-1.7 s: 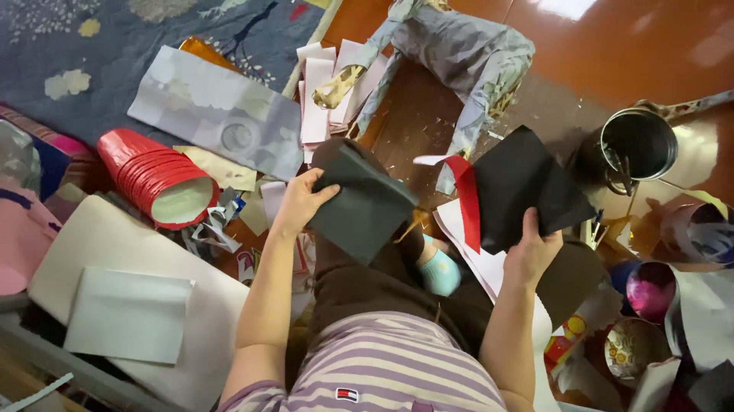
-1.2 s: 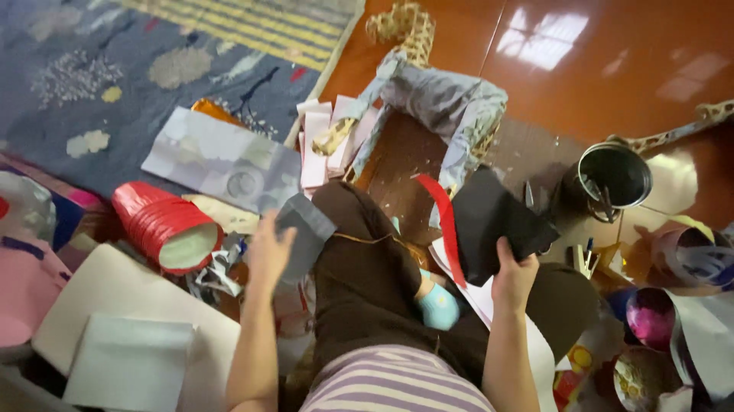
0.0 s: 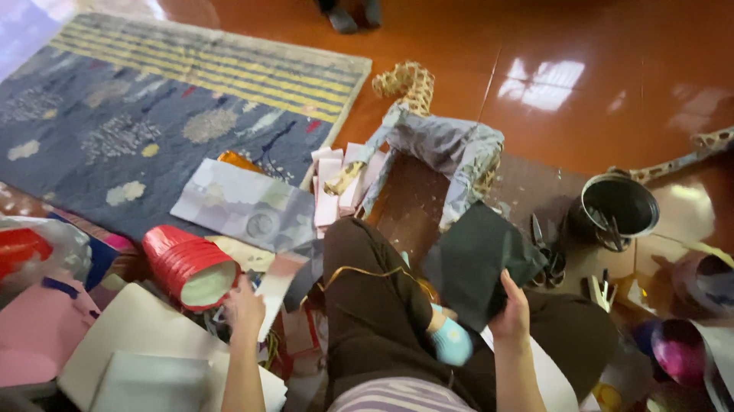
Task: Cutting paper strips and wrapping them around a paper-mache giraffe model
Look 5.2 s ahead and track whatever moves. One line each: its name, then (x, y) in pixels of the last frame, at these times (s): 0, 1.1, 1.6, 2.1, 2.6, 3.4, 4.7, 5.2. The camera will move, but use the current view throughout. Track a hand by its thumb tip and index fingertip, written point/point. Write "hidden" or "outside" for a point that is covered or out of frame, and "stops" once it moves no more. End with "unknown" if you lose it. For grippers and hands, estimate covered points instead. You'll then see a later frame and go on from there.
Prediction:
black paper sheet: (482, 263) (451, 248) (465, 244) (458, 257) (446, 239) (440, 217) (461, 228) (441, 218)
left hand: (264, 293)/(258, 276) (423, 218)/(432, 217) (423, 238)/(425, 230) (424, 246)/(422, 240) (414, 228)/(422, 230) (440, 231)/(433, 217) (444, 224)/(443, 222) (446, 220)/(444, 220)
right hand: (505, 273)/(490, 261) (470, 258)/(473, 257) (495, 258)/(498, 254) (421, 268)/(428, 253) (470, 257)/(472, 257) (458, 214)/(461, 219) (494, 265)/(490, 253) (443, 229)/(458, 216)

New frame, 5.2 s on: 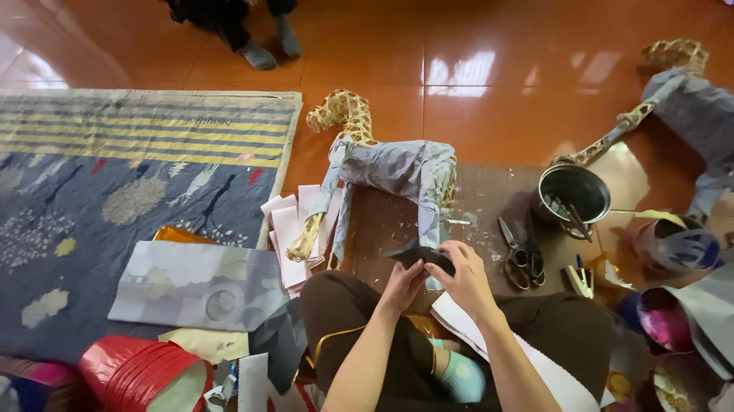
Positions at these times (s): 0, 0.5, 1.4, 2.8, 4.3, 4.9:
paper-covered woven giraffe model: (393, 165) (393, 165) (398, 180) (398, 189) stops
black paper sheet: (422, 255) (419, 254) (424, 287) (441, 296) (432, 289) (428, 292)
left hand: (427, 256)/(424, 255) (427, 260)/(421, 254) (429, 262)/(415, 240) (444, 274)/(426, 249) (443, 272)/(427, 248) (440, 270)/(425, 246)
right hand: (429, 269)/(440, 251) (439, 251)/(442, 248) (423, 263)/(430, 266) (463, 319)/(469, 318) (437, 286)/(445, 280) (437, 279)/(449, 258)

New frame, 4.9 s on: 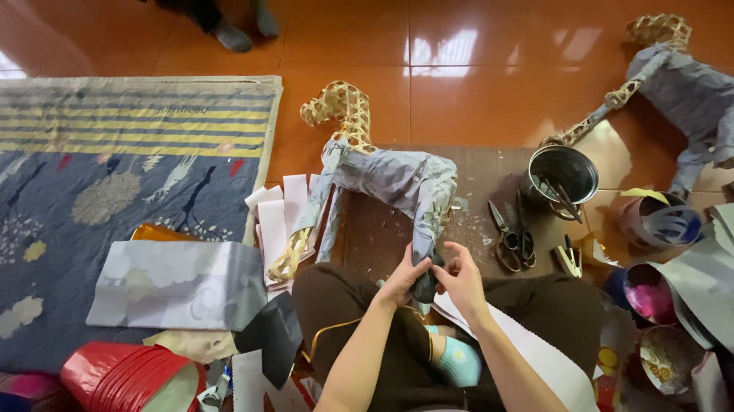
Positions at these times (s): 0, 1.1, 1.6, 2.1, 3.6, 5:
left hand: (435, 258)/(418, 235) (428, 257)/(426, 246) (428, 257)/(426, 249) (434, 257)/(428, 251) stops
right hand: (432, 267)/(444, 246) (423, 263)/(421, 242) (424, 263)/(422, 243) (437, 261)/(435, 236) (479, 293)/(473, 282) (475, 296)/(470, 284)

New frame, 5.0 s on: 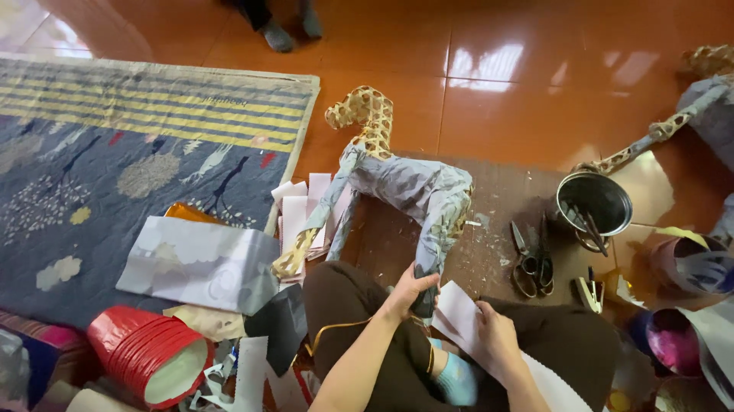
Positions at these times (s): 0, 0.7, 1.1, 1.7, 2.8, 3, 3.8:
long red-and-white paper strip: (510, 355) (503, 344) (509, 351) (484, 339) stops
left hand: (440, 275)/(432, 270) (443, 275)/(433, 260) (437, 267)/(430, 262) stops
right hand: (479, 317)/(475, 304) (479, 319)/(473, 305) (476, 319)/(471, 308) (495, 282)/(502, 257) (515, 169)/(542, 147) (487, 218)/(497, 197) (484, 245)/(501, 227)

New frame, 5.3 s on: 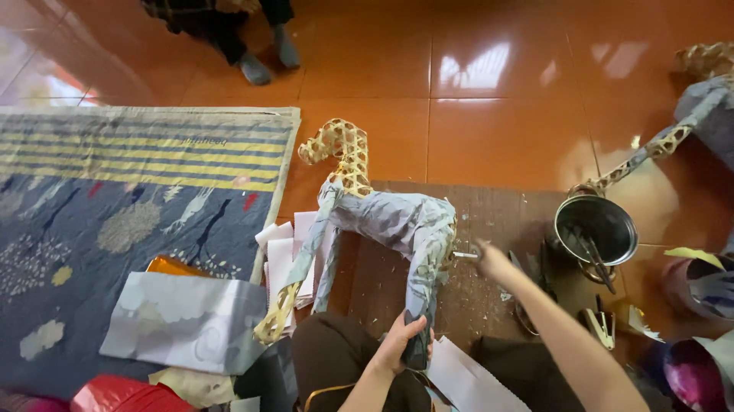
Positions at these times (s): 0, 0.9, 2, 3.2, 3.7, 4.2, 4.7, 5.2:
paper-covered woven giraffe model: (390, 220) (383, 233) (386, 231) (384, 226) (381, 226) (386, 228) stops
long red-and-white paper strip: (476, 381) (476, 381) (476, 381) outside outside (574, 353) (616, 335) (565, 294)
right hand: (467, 258)/(477, 239) (483, 363)/(483, 340) (671, 245)/(673, 259) (454, 391)/(450, 357) (480, 377)/(471, 360) (565, 291)/(569, 294) (561, 235)/(569, 229) (562, 245)/(557, 239)

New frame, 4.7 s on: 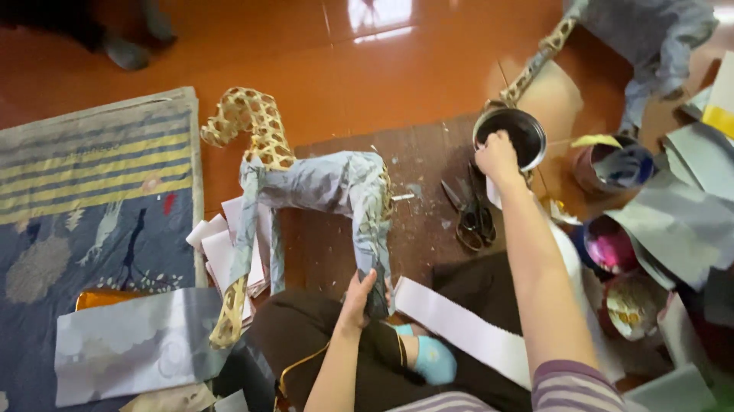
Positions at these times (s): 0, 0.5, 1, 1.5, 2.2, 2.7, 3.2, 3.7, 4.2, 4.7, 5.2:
paper-covered woven giraffe model: (321, 183) (319, 186) (310, 200) (305, 202) (305, 194) (306, 202) (311, 205) (314, 204) (322, 194) (323, 187) (316, 194)
long red-and-white paper strip: (545, 227) (498, 204) (498, 269) (347, 231) (321, 216) (407, 267) (428, 315) (439, 309) (487, 227) (424, 179) (422, 255)
right hand: (484, 150)/(491, 142) (487, 159)/(483, 155) (431, 265)/(423, 245) (377, 212)/(371, 183) (267, 133)/(225, 102) (413, 246)/(405, 219) (451, 288)/(444, 265) (472, 273)/(468, 251) (590, 158)/(577, 152) (449, 103)/(446, 82) (434, 233)/(427, 207)

